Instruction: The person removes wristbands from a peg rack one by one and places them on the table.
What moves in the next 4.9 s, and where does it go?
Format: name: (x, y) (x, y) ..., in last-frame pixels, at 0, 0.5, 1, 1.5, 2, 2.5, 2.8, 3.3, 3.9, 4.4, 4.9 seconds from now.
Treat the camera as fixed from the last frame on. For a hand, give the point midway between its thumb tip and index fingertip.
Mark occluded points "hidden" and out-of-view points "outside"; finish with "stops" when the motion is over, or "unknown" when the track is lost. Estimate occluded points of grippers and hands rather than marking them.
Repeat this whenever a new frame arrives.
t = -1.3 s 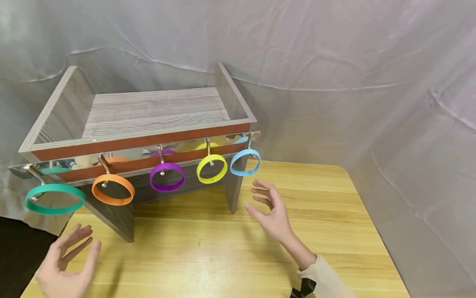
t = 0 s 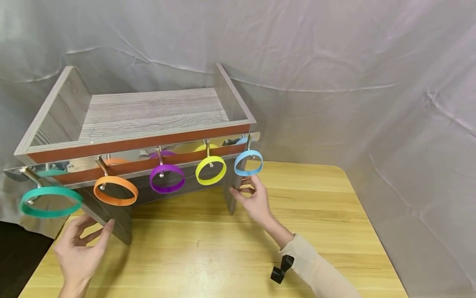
grey wooden peg rack: (155, 148) (156, 148) (157, 149) (158, 148) (161, 149) (164, 150) (165, 148) (169, 146) stops
purple wristband: (167, 179) (168, 179) (169, 178) (170, 179) (172, 179) (174, 179) (167, 180) (170, 179) (174, 176) stops

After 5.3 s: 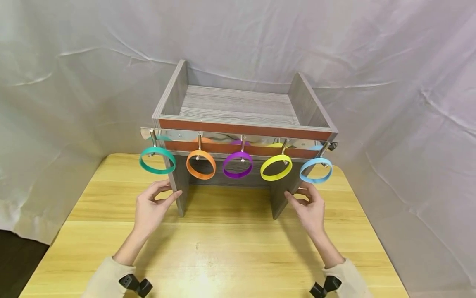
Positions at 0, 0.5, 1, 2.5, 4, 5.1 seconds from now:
light blue wristband: (316, 171) (316, 171) (316, 171) (316, 170) (333, 170) (305, 210)
right hand: (292, 188) (303, 190) (326, 184) (325, 173) (345, 172) (316, 211)

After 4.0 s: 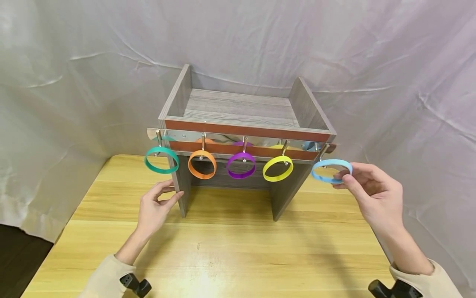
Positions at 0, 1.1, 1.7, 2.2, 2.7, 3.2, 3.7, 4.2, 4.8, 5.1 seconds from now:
light blue wristband: (332, 171) (306, 210) (288, 228) (288, 235) (288, 239) stops
right hand: (344, 173) (315, 212) (296, 227) (295, 233) (294, 236) (294, 237) (295, 235) (300, 233) (303, 217) (301, 208)

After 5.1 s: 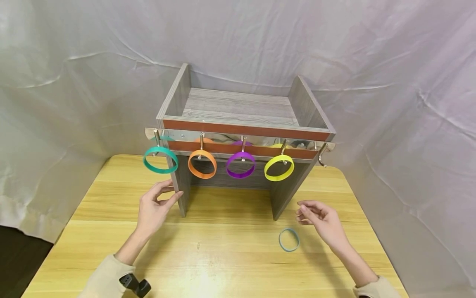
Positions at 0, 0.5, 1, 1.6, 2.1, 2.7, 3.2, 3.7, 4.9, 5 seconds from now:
yellow wristband: (279, 168) (279, 168) (279, 168) (278, 169) (275, 171) (276, 172) (280, 174) (279, 186) (269, 220) (269, 219)
right hand: (301, 207) (302, 189) (297, 176) (288, 173) (285, 176) (290, 175) (294, 176) (293, 187) (281, 219) (281, 220)

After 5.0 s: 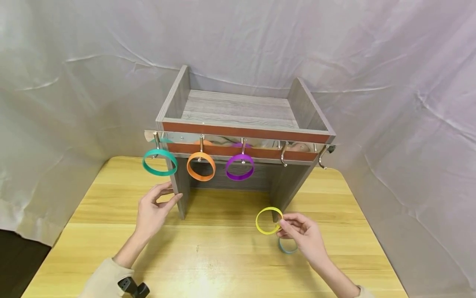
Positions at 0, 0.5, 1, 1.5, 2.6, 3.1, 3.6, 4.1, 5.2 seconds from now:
yellow wristband: (269, 221) (267, 229) (264, 237) (262, 243) stops
right hand: (281, 222) (278, 229) (274, 235) (271, 239) (272, 238) (273, 239) (271, 230) (268, 211) (262, 182)

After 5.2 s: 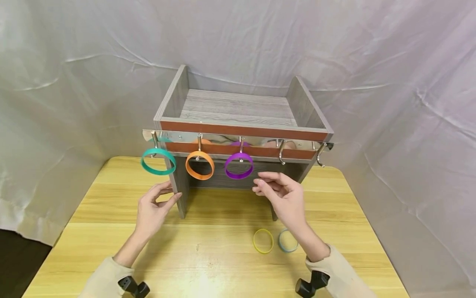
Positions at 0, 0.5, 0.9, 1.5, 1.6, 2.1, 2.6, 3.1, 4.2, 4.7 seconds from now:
purple wristband: (239, 166) (239, 166) (236, 167) (236, 170) (236, 171) (236, 175) (238, 186) (237, 200) (233, 231) (233, 239)
right hand: (260, 181) (251, 173) (246, 174) (248, 177) (248, 177) (251, 179) (253, 188) (250, 201) (243, 231) (242, 238)

